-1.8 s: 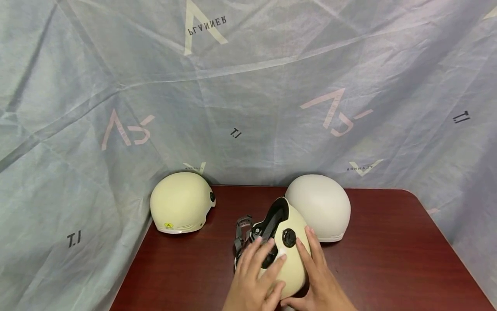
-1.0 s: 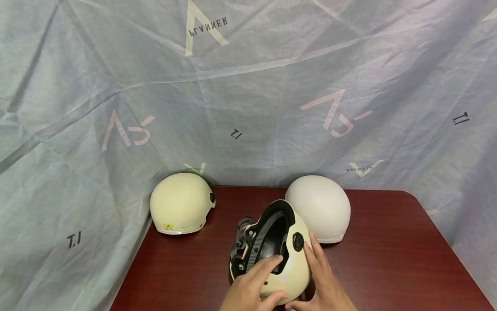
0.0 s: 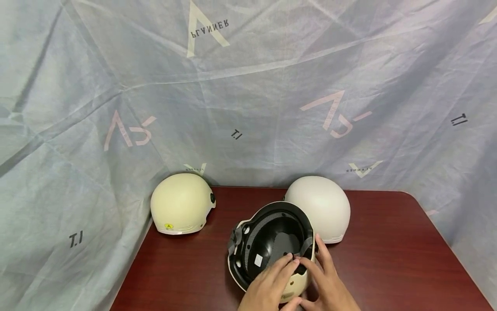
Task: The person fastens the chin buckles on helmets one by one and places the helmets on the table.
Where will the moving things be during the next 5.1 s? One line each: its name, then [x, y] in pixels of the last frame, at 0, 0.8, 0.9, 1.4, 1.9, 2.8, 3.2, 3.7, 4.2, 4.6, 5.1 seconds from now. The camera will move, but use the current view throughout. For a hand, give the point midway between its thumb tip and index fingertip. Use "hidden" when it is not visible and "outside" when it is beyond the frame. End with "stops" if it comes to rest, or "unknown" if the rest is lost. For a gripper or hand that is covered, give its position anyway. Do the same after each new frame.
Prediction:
cream helmet with chin strap: [272, 252] [277, 252] [277, 251] [276, 251] [277, 251] [283, 259] stops
left hand: [304, 278] [288, 284] [288, 285] [293, 285] [296, 286] [261, 264] [263, 269] [266, 270] [259, 249] [243, 249] [232, 265]
right hand: [297, 276] [308, 271] [314, 263] [311, 261] [302, 267] [310, 272] [311, 274] [299, 267] [292, 257] stops

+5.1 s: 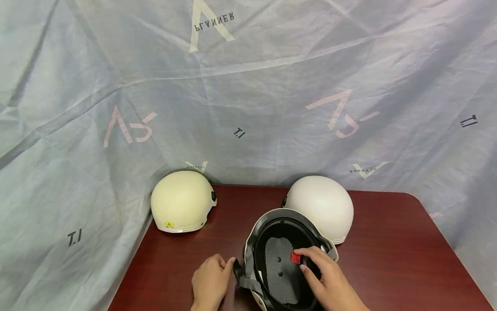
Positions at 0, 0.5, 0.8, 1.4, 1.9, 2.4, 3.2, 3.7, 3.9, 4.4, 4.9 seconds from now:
left hand: [233, 265] [235, 271] [234, 258] [231, 243] [230, 249] [262, 249] [288, 262] [289, 264] [290, 267] stops
right hand: [299, 259] [299, 260] [299, 258] [299, 262] [299, 262] [300, 263] [305, 259] [312, 259] [312, 258] [311, 259] [307, 260]

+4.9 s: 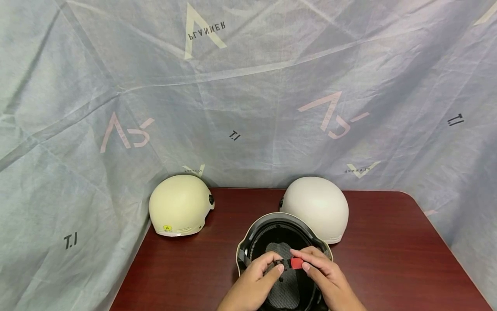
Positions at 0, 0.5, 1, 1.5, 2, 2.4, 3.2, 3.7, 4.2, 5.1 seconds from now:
left hand: [287, 268] [283, 262] [282, 262] [285, 267] [287, 264] [285, 260] [280, 262] [274, 257] [270, 255] [252, 251]
right hand: [301, 258] [302, 258] [301, 261] [297, 267] [296, 266] [295, 266] [307, 261] [313, 248] stops

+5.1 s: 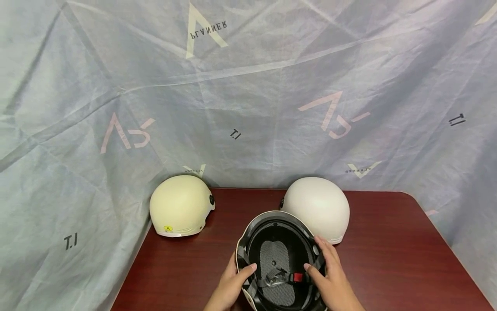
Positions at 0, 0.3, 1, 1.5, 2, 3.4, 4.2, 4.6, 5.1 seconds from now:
cream helmet with chin strap: [280, 262] [278, 261] [271, 260] [272, 264] [274, 263] [284, 265] [287, 265] [290, 266] [291, 267]
left hand: [253, 252] [250, 249] [248, 245] [257, 252] [255, 243] [259, 238] stops
right hand: [311, 249] [309, 249] [287, 257] [268, 242] [280, 238] [285, 255] [296, 279] [303, 274] [307, 272]

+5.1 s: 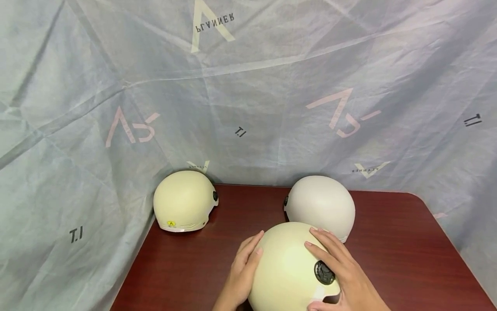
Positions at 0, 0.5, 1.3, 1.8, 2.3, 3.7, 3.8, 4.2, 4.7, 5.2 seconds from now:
cream helmet with chin strap: [294, 268] [296, 269] [285, 268] [276, 269] [271, 269] [261, 264] [262, 264] [262, 261] [261, 256] [255, 238]
left hand: [265, 239] [278, 263] [281, 260] [285, 262] [285, 264] [277, 249] [273, 253] [266, 261] [263, 260] [255, 239]
right hand: [311, 274] [316, 275] [306, 277] [300, 277] [299, 278] [292, 269] [291, 269] [287, 266] [272, 274] [263, 250]

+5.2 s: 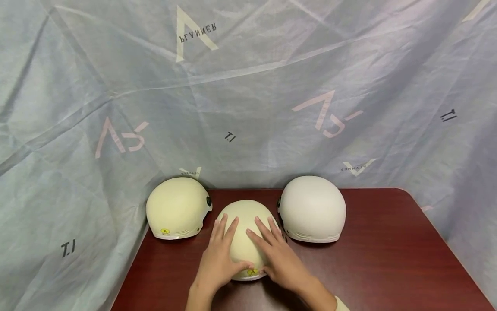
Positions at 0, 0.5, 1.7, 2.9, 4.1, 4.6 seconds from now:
cream helmet with chin strap: [248, 240] [244, 221] [242, 210] [249, 210] stops
left hand: [249, 241] [244, 222] [242, 210] [250, 210] [248, 214] [220, 216]
right hand: [257, 252] [253, 232] [252, 219] unknown

